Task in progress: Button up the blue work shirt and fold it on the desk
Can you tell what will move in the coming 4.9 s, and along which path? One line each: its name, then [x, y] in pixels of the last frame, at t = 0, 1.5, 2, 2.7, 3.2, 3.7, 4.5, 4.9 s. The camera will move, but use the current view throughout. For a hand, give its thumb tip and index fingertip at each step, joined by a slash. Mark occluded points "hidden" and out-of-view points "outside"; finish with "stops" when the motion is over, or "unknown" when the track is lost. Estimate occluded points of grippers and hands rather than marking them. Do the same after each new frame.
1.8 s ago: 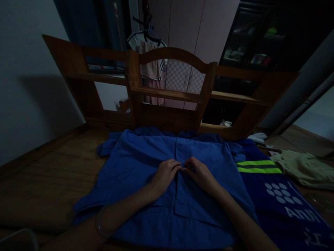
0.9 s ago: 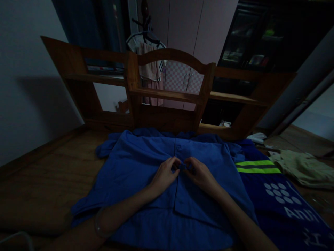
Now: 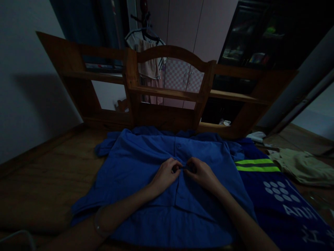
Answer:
left hand: [179, 170]/[184, 167] [183, 204]/[192, 198] [183, 208]/[187, 206] [185, 207]/[188, 207] [184, 205]/[188, 207] [182, 209]/[188, 205] [186, 206]/[187, 206] [184, 208]/[182, 213]
right hand: [187, 171]/[188, 166] [191, 216]/[192, 210] [198, 203]/[198, 200] [193, 209]/[193, 207] [197, 208]/[192, 208] [193, 209]/[193, 210] [190, 210]/[191, 211] [193, 209]/[191, 211]

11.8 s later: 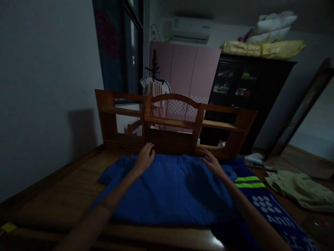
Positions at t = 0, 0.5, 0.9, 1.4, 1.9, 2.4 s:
left hand: [155, 151]/[155, 145] [152, 160]/[150, 155] [140, 157]/[135, 156] [150, 154]/[147, 150] [177, 168]/[175, 159] [176, 168]/[174, 160]
right hand: [201, 159]/[200, 151] [196, 169]/[195, 161] [198, 166]/[195, 157] [199, 169]/[197, 159] [199, 170]/[196, 162] [219, 166]/[221, 164]

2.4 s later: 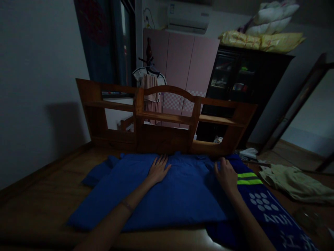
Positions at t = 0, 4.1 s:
right hand: [217, 164]/[218, 161] [142, 166]/[138, 157]

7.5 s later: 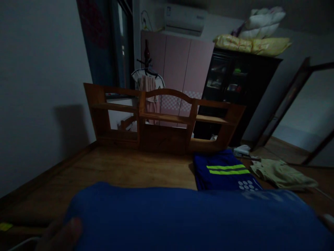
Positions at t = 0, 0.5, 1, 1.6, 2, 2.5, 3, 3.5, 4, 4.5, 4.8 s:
blue work shirt: hidden [231, 126] [238, 186] [232, 186] [232, 186] [235, 185] [224, 173] [226, 176] [226, 178] [227, 180] [226, 177]

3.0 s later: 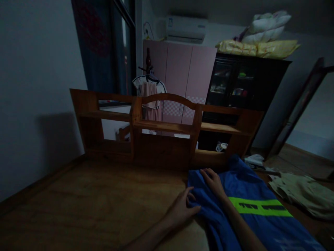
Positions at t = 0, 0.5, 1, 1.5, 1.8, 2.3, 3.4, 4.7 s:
blue work shirt: [248, 213] [252, 221] [253, 223] [254, 225] [253, 224] [255, 225] stops
left hand: [199, 208]/[193, 188] [200, 204]/[196, 201] [199, 209]/[195, 209] [195, 208]/[191, 215] [198, 207]/[197, 214] [190, 196]/[189, 193] [194, 209]/[196, 210] [195, 204]/[195, 197]
right hand: [202, 171]/[200, 172] [206, 170]/[202, 168] [201, 172]/[198, 169] [210, 177]/[208, 176] [213, 171]/[209, 168] [208, 179]/[205, 175] [207, 179]/[205, 177] [206, 179]/[205, 178]

